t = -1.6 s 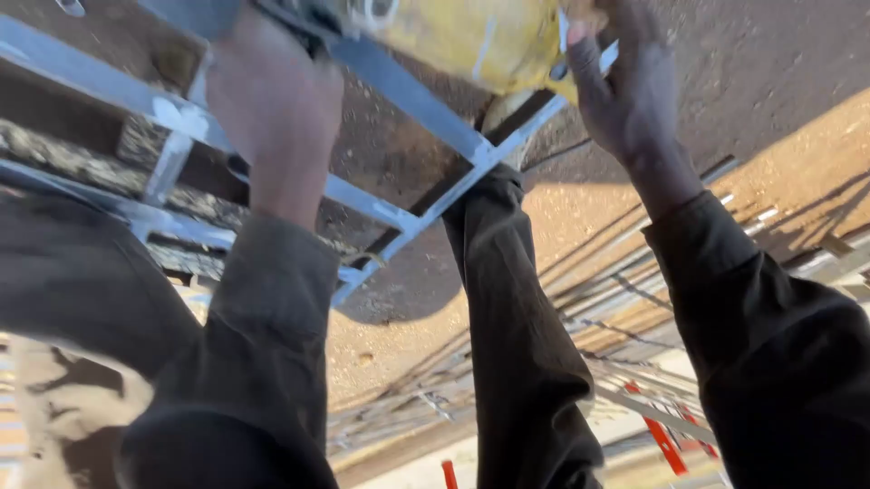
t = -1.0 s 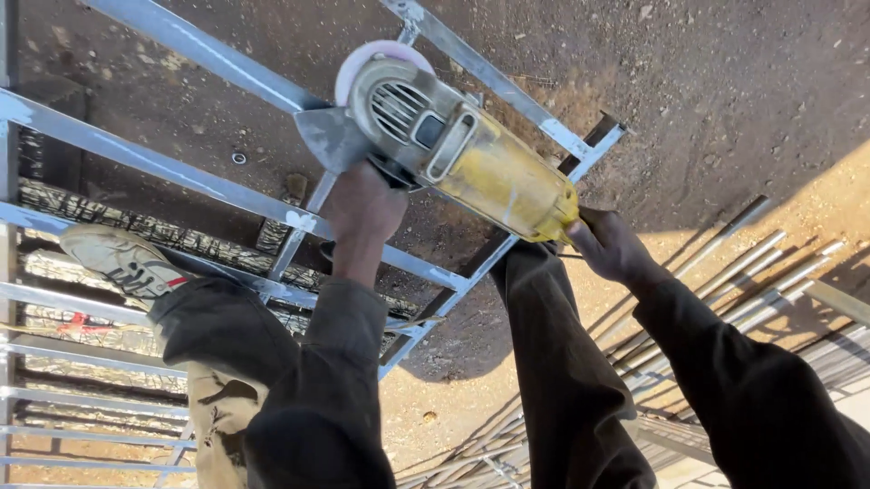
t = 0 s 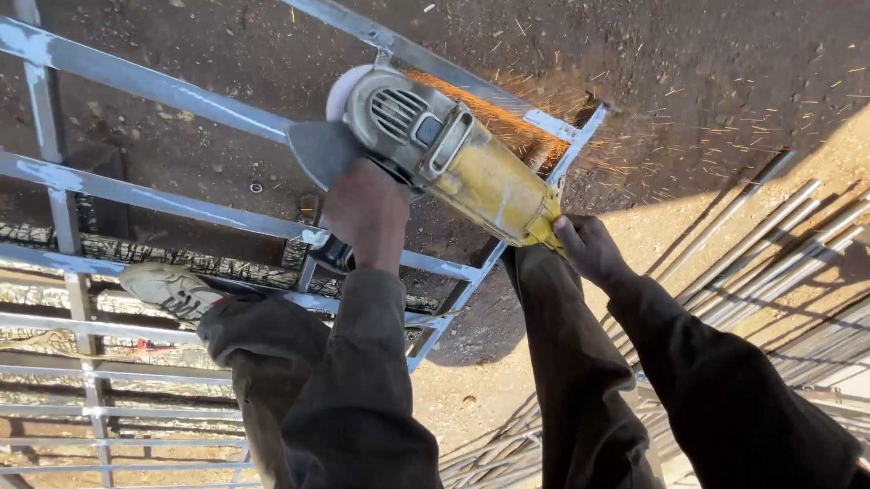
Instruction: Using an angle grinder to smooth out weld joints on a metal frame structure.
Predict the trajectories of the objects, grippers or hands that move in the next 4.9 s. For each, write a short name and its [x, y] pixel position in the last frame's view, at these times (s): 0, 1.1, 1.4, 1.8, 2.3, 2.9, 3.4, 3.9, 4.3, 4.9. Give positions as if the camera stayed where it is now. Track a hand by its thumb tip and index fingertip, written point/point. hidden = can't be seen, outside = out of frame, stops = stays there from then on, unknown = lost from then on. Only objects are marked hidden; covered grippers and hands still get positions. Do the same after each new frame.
yellow angle grinder: [455, 153] [490, 140] [452, 137] [452, 155] [449, 147] [461, 136] [473, 123] [514, 117] [452, 161] [431, 240]
left hand: [383, 178]/[386, 194] [431, 182]/[419, 202] [391, 160]/[394, 186] [390, 174]/[390, 186] [380, 183]/[379, 198] [403, 179]/[398, 196] [407, 161]/[408, 177] [443, 153]/[436, 163] [373, 186]/[382, 201] [344, 193]/[347, 202]
right hand: [554, 215]/[554, 246] [596, 202]/[596, 227] [575, 196]/[581, 216] [563, 206]/[564, 228] [556, 207]/[561, 233] [572, 195]/[576, 222] [578, 200]/[579, 220] [604, 201]/[612, 232] [542, 227]/[543, 261] [496, 321]/[519, 377]

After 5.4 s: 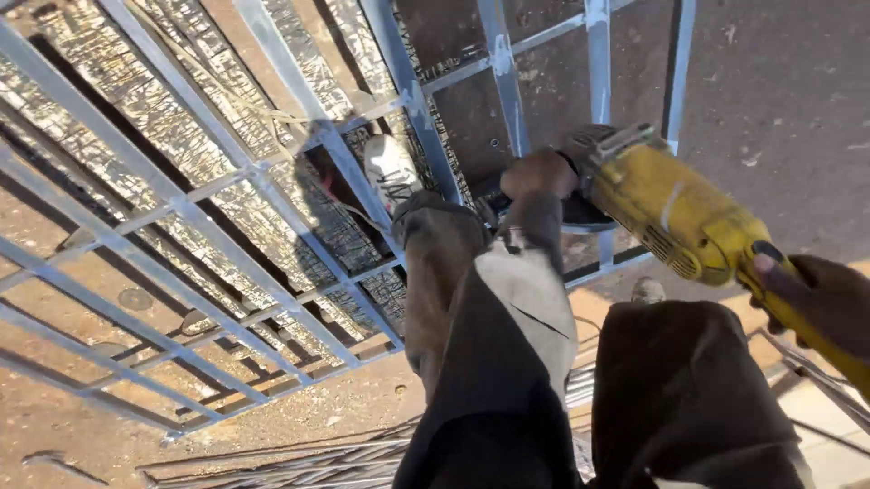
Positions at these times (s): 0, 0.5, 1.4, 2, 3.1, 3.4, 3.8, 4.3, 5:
yellow angle grinder: [666, 204] [620, 102] [660, 71] [671, 75] [658, 73] [653, 75] [667, 77] [661, 67] [663, 63]
left hand: [561, 168]/[560, 182] [548, 15]/[552, 38] [613, 54]/[614, 51] [617, 64]/[623, 67] [613, 50]/[618, 54] [613, 45]/[619, 48] [630, 52]/[627, 47] [619, 50]/[623, 52] [617, 39]/[612, 50]
right hand: [758, 255]/[756, 291] [697, 145]/[655, 192] [693, 158]/[659, 180] [711, 156]/[680, 185] [688, 160]/[657, 191] [675, 163]/[647, 184] [688, 164]/[665, 191] [690, 157]/[657, 179] [683, 149]/[663, 180]

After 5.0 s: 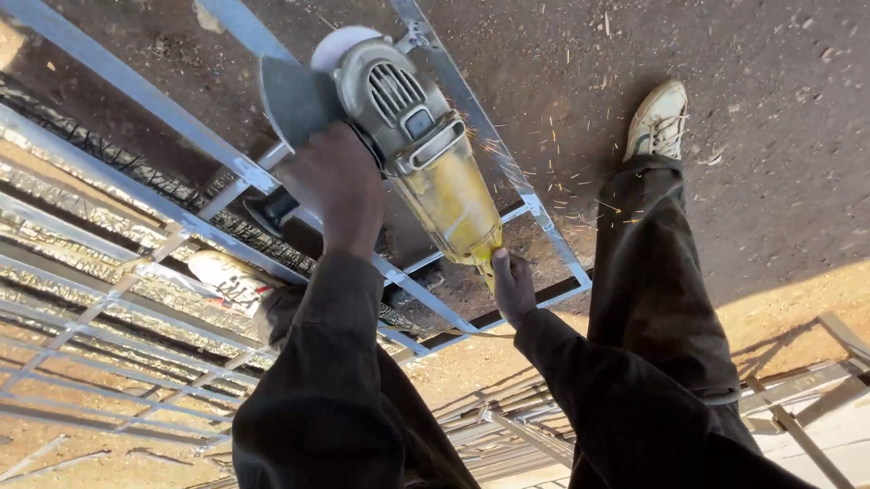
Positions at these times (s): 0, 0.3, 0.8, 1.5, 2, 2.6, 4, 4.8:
yellow angle grinder: [432, 156] [430, 167] [447, 167] [431, 162] [439, 178] [438, 170] [273, 242] outside
left hand: [335, 163]/[341, 171] [341, 165]/[350, 173] [354, 175]/[359, 176] [343, 166]/[351, 169] [361, 173]/[358, 170] [351, 176]/[355, 174] [285, 283]/[289, 278] outside
right hand: [492, 246]/[481, 279] [495, 250]/[481, 280] [503, 261]/[490, 288] [501, 256]/[488, 281] [501, 266]/[490, 285] [507, 256]/[502, 282] [231, 310]/[401, 334] outside

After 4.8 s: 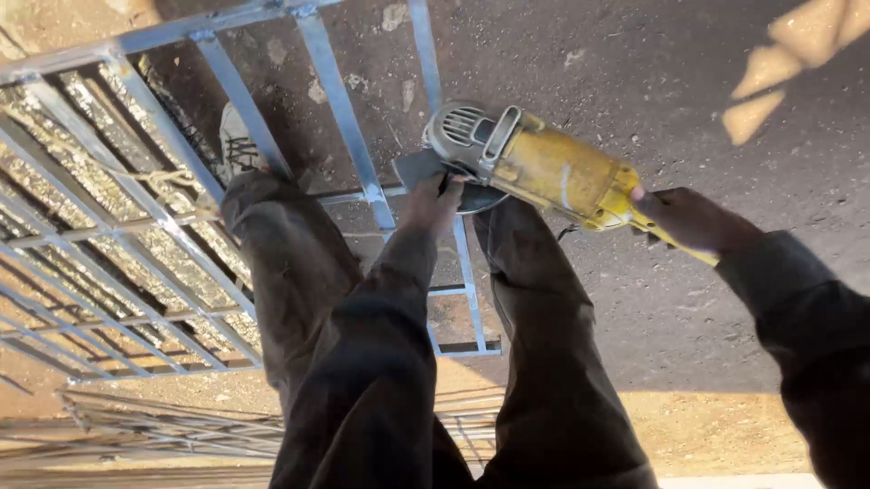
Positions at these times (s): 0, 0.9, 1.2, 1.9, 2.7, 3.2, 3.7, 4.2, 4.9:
yellow angle grinder: [544, 166] [498, 81] [501, 76] [493, 72] [513, 62] [519, 68] [501, 72] [490, 64] [501, 72]
left hand: [462, 182]/[460, 189] [422, 98]/[415, 85] [424, 139]/[418, 137] [426, 97]/[422, 96] [439, 91]/[433, 78] [447, 98]/[442, 86] [430, 102]/[426, 89] [422, 97]/[417, 86] [430, 95]/[421, 91]
right hand: [630, 195]/[628, 225] [600, 140]/[613, 163] [456, 84]/[463, 74] [608, 138]/[615, 167] [614, 135]/[615, 163] [616, 142]/[620, 170] [603, 139]/[607, 164] [598, 125]/[604, 154] [590, 143]/[590, 175]

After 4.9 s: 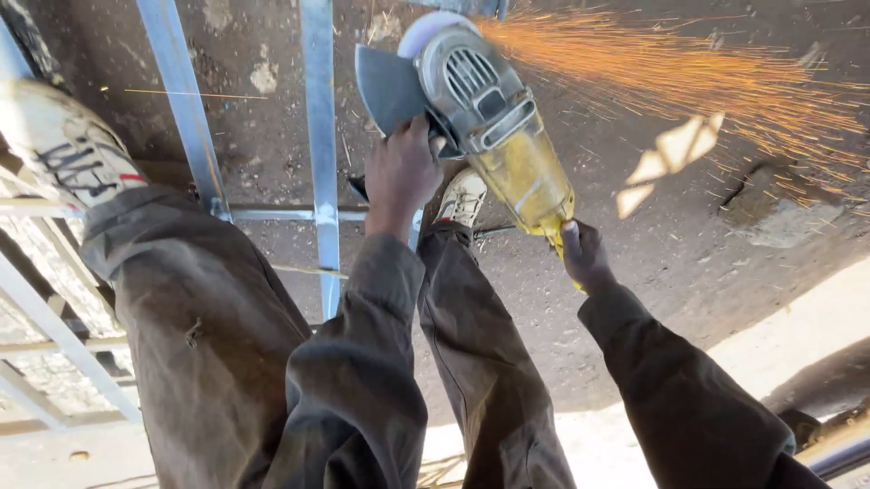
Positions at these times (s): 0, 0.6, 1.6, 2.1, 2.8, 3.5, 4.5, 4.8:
yellow angle grinder: [506, 133] [480, 135] [465, 137] [474, 125] [467, 167] [462, 136] [479, 107] [459, 173]
left hand: [437, 137]/[425, 129] [421, 133]/[413, 119] [405, 133]/[398, 125] [404, 130]/[398, 116] [423, 174]/[397, 156] [410, 144]/[385, 121] [412, 85]/[407, 64] [402, 163]/[397, 158]
right hand: [567, 215]/[555, 242] [531, 225]/[515, 248] [521, 226]/[515, 246] [534, 215]/[532, 237] [536, 238]/[534, 253] [505, 232]/[496, 249] [499, 216]/[478, 243] [509, 254]/[498, 266]

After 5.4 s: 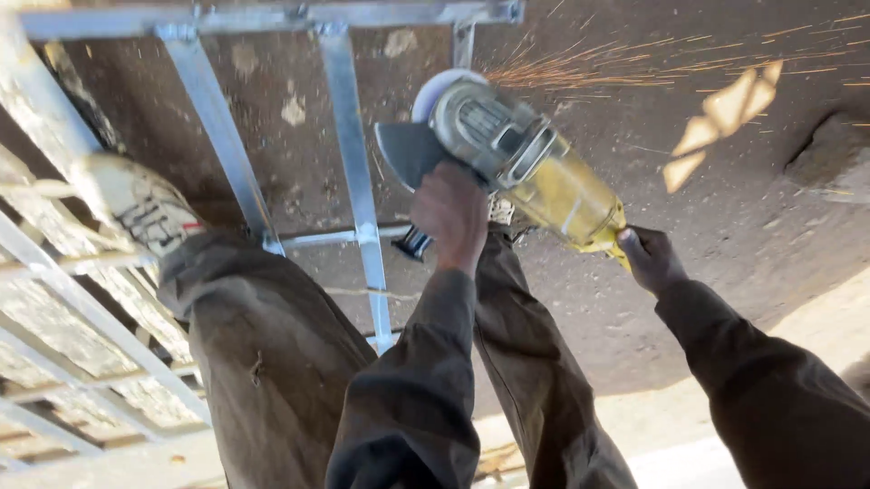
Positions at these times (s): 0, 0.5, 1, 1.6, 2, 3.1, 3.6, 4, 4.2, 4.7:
yellow angle grinder: [530, 166] [468, 100] [468, 98] [468, 79] [463, 77] [464, 82] [407, 92] [406, 82] [421, 85] [483, 100]
left hand: [454, 181]/[462, 191] [387, 144]/[401, 152] [358, 139]/[382, 153] [362, 113]/[388, 136] [372, 111]/[382, 139] [348, 129]/[367, 129] [301, 141]/[320, 136] [274, 134]/[298, 132] [295, 133]/[315, 133] [371, 145]/[386, 147]
right hand: [620, 228]/[623, 254] [604, 163]/[626, 189] [613, 151]/[641, 183] [627, 139]/[663, 175] [612, 145]/[649, 178] [609, 130]/[621, 168] [545, 137]/[553, 171] [542, 125]/[554, 159] [565, 126]/[577, 165] [611, 161]/[625, 198]

